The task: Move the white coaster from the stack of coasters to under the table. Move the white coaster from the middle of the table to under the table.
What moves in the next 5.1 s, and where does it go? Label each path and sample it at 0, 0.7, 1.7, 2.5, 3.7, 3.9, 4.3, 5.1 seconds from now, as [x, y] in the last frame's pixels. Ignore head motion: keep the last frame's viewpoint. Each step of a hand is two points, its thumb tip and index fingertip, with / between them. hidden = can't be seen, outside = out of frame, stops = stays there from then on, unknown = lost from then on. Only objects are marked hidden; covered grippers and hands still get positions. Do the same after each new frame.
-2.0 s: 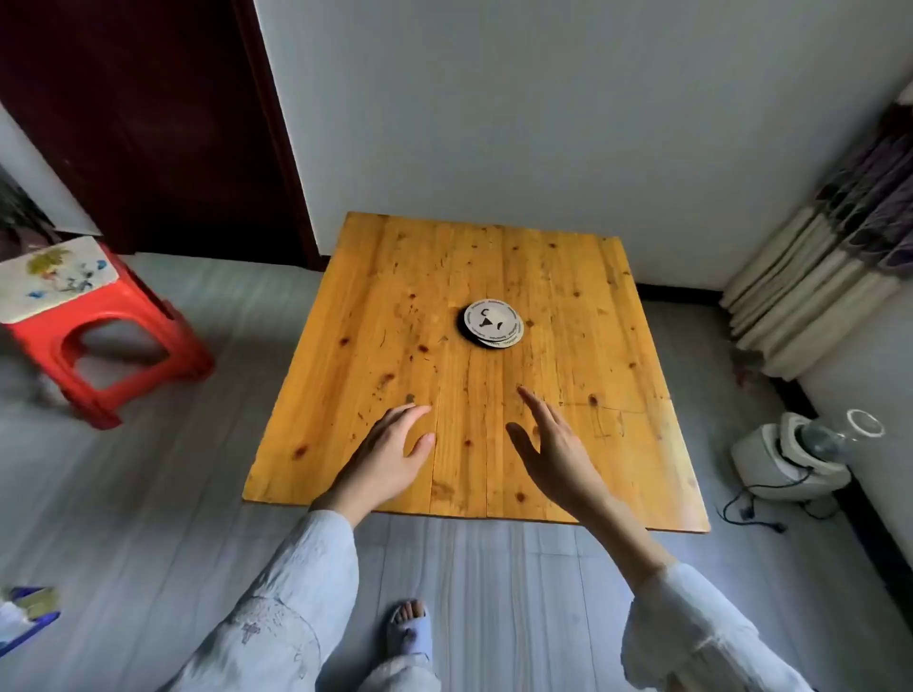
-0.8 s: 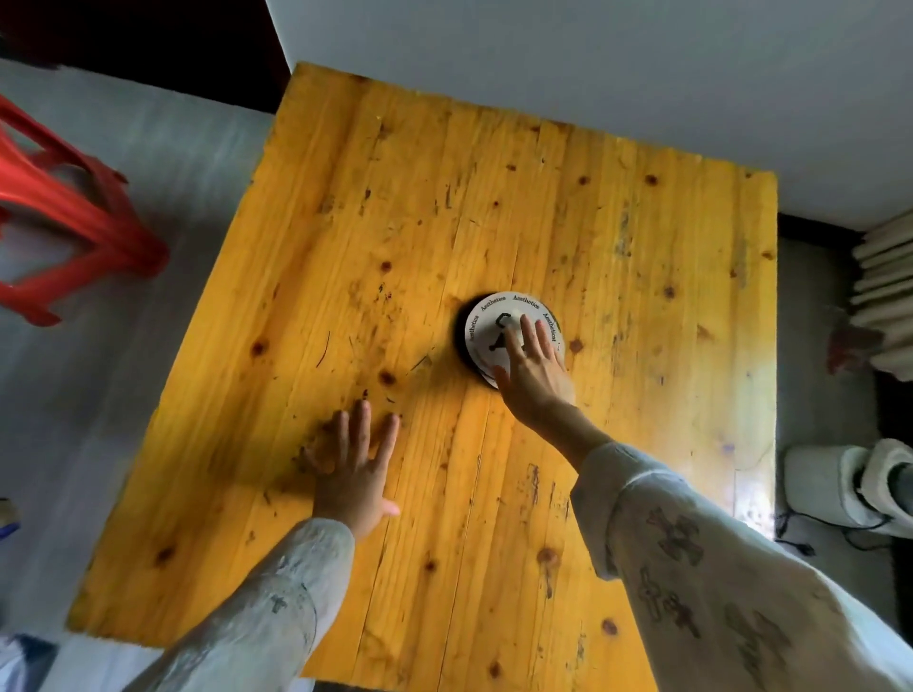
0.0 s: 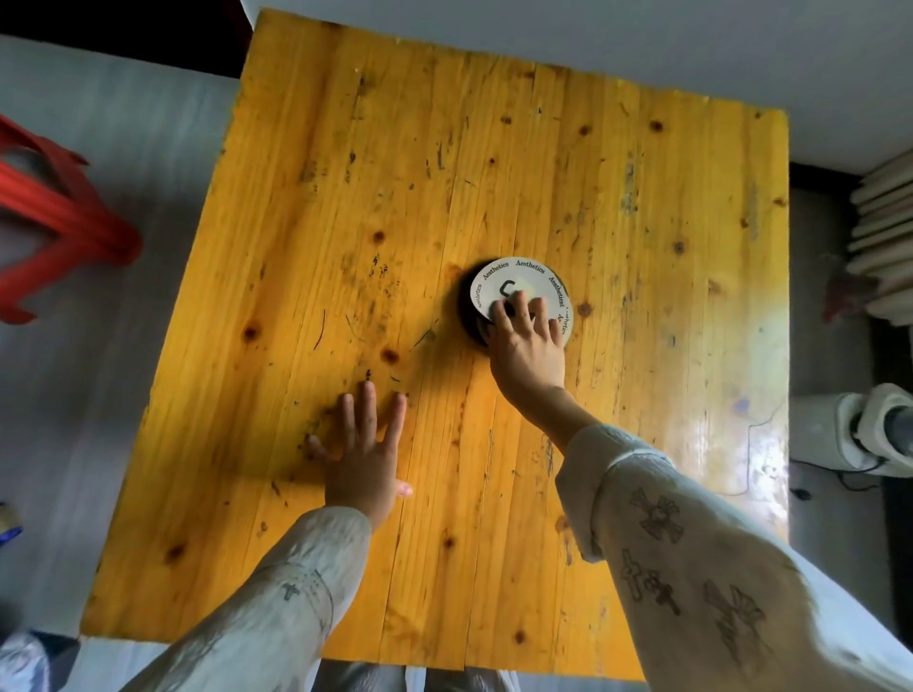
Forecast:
white coaster with teapot print: [521, 301] [486, 500] [475, 533] [467, 546] [467, 605] stops
left hand: [415, 484]/[398, 390] [410, 484]/[401, 393] [431, 520]/[434, 479] [409, 577]/[418, 533] [402, 632]/[420, 579] [404, 631]/[420, 580] [410, 606]/[424, 560] outside/[791, 687]
right hand: [496, 335]/[501, 301] [478, 572]/[474, 526] [533, 555]/[521, 552] [522, 529]/[506, 507] [531, 612]/[516, 579] [531, 613]/[517, 582] [529, 625]/[525, 596] outside

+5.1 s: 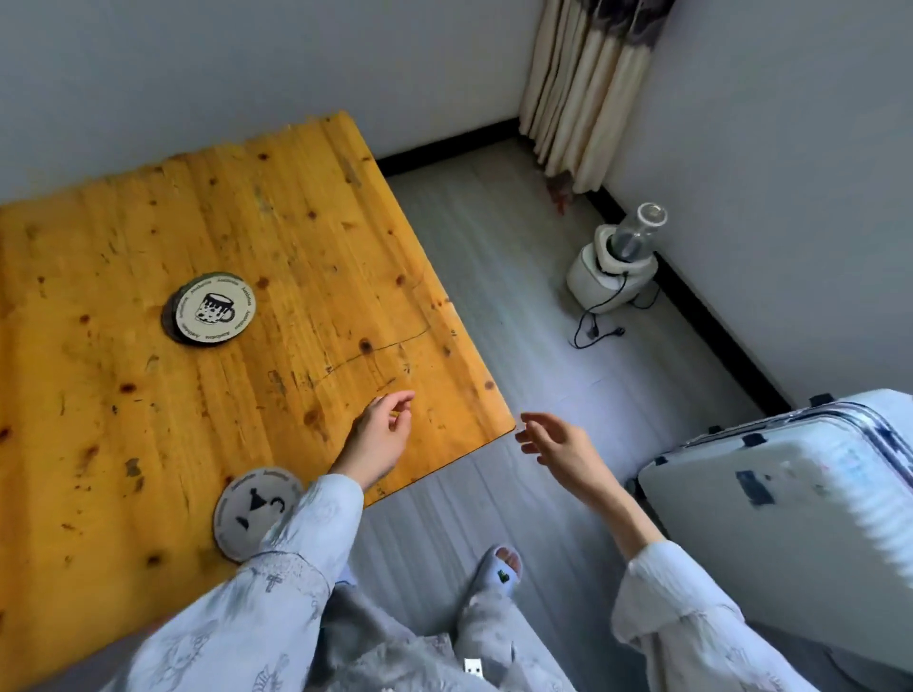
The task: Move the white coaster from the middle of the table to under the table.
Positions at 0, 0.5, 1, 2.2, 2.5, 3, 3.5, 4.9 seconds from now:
white coaster with mug print: [215, 310] [215, 310] [215, 310] [215, 310] [215, 310] [215, 310] [216, 308] [370, 259]
left hand: [406, 408]/[416, 392] [540, 321]/[539, 306] [549, 225]/[543, 220] [373, 264]/[356, 275] [329, 295]/[297, 315] [333, 316]/[267, 339] [335, 323]/[268, 340] [381, 280]/[344, 290]
right hand: [531, 422]/[517, 419] [676, 299]/[656, 307] [644, 158]/[627, 170] [355, 171]/[351, 188] [293, 207]/[291, 221] [254, 271]/[218, 279] [252, 302]/[221, 318] [359, 225]/[361, 237]

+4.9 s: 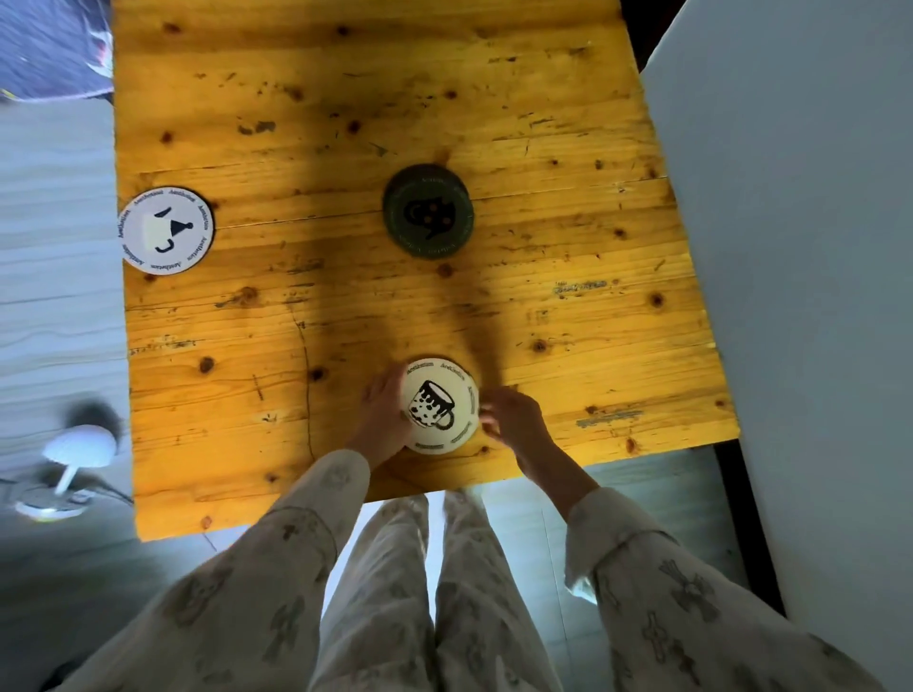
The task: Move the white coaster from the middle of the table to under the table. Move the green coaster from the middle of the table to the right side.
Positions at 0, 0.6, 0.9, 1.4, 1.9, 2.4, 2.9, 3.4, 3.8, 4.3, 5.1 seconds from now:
white coaster with mug print: [437, 405] [446, 417] [450, 422] [458, 437] [458, 439] [460, 426] stops
green coaster: [429, 213] [429, 213] [429, 213] [429, 213] [429, 213] [429, 213] [430, 204] [509, 230] [523, 227] [561, 207] [620, 175]
left hand: [397, 412]/[404, 361] [409, 421]/[413, 386] [412, 429]/[423, 404] [419, 451]/[431, 410] [421, 427]/[425, 407] [406, 294]/[379, 205] [402, 298]/[376, 209] [427, 291]/[429, 222] [521, 275]/[526, 231] [539, 256]/[556, 220] [591, 221]/[617, 191]
right hand: [491, 403]/[472, 402] [493, 388]/[480, 377] [508, 404]/[493, 387] [515, 432]/[493, 414] [515, 411]/[502, 406] [468, 258]/[475, 220] [443, 259]/[444, 246] [537, 280]/[535, 256] [608, 270]/[627, 232] stops

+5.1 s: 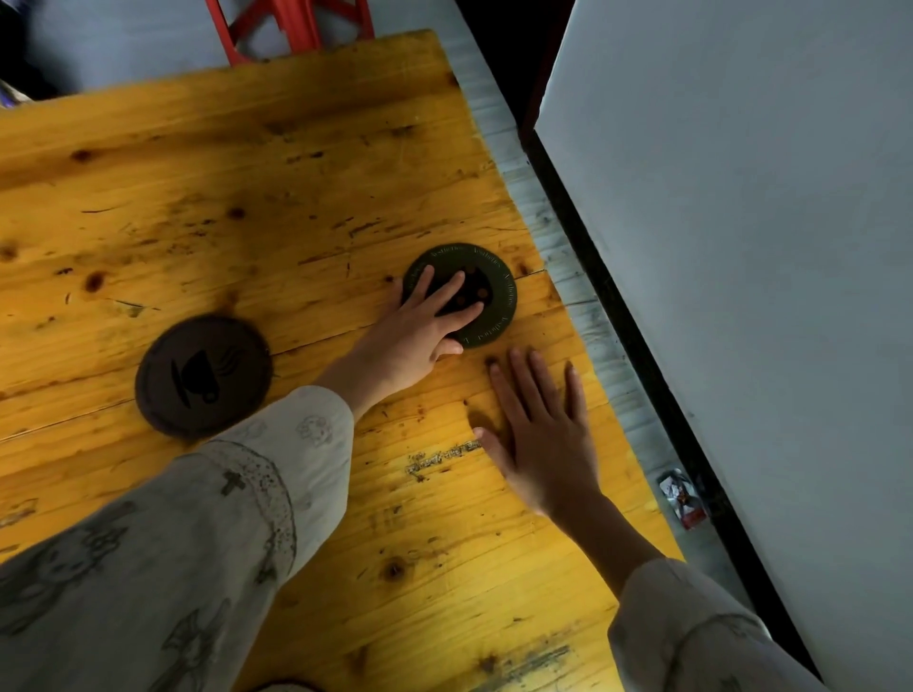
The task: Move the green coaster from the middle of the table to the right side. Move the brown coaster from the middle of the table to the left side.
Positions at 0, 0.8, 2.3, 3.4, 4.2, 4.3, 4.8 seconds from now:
green coaster: [459, 295] [495, 283] stops
left hand: [455, 344]/[481, 298] [494, 326]/[515, 286] outside outside outside outside outside
right hand: [477, 422]/[497, 364] [480, 420]/[500, 362] outside outside outside outside outside

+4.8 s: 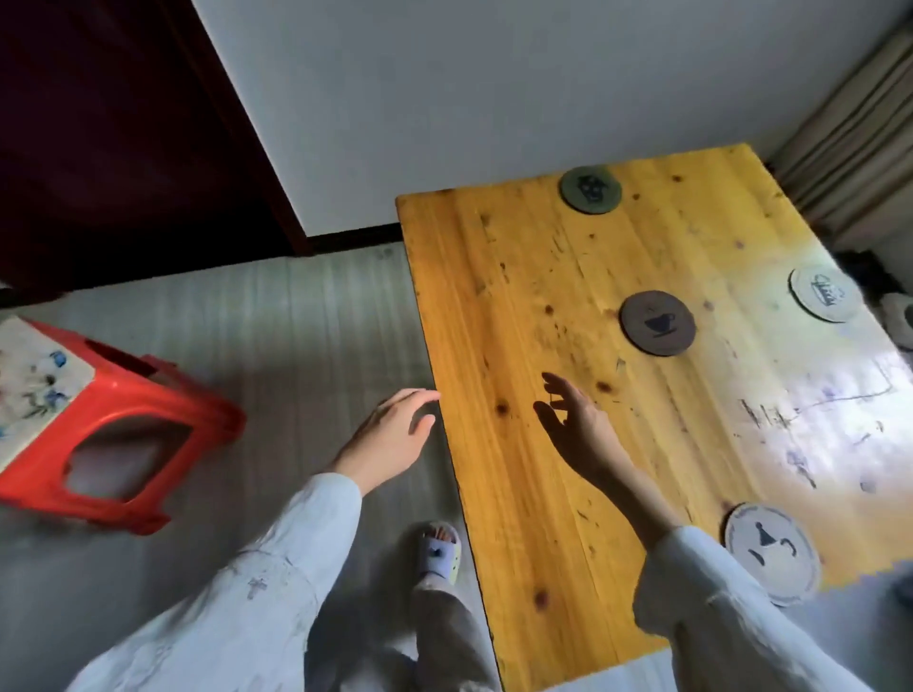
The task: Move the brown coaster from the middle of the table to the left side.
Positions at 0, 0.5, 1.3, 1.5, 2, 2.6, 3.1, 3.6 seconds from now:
brown coaster: [658, 322] [658, 322] [646, 323] [609, 341] [539, 361] [502, 372] [479, 359] [473, 352]
left hand: [431, 412]/[442, 393] [487, 389]/[500, 321] [483, 390]/[494, 321] [483, 390]/[495, 322] [473, 380]/[482, 339] [451, 363]/[476, 338] [449, 378]/[440, 331] [444, 363]/[444, 322]
right hand: [536, 407]/[544, 372] [612, 353]/[640, 332] [634, 337]/[638, 332] [594, 357]/[598, 349] [548, 344]/[554, 348] [536, 378]/[538, 389] [515, 361]/[518, 363] [511, 355]/[510, 355]

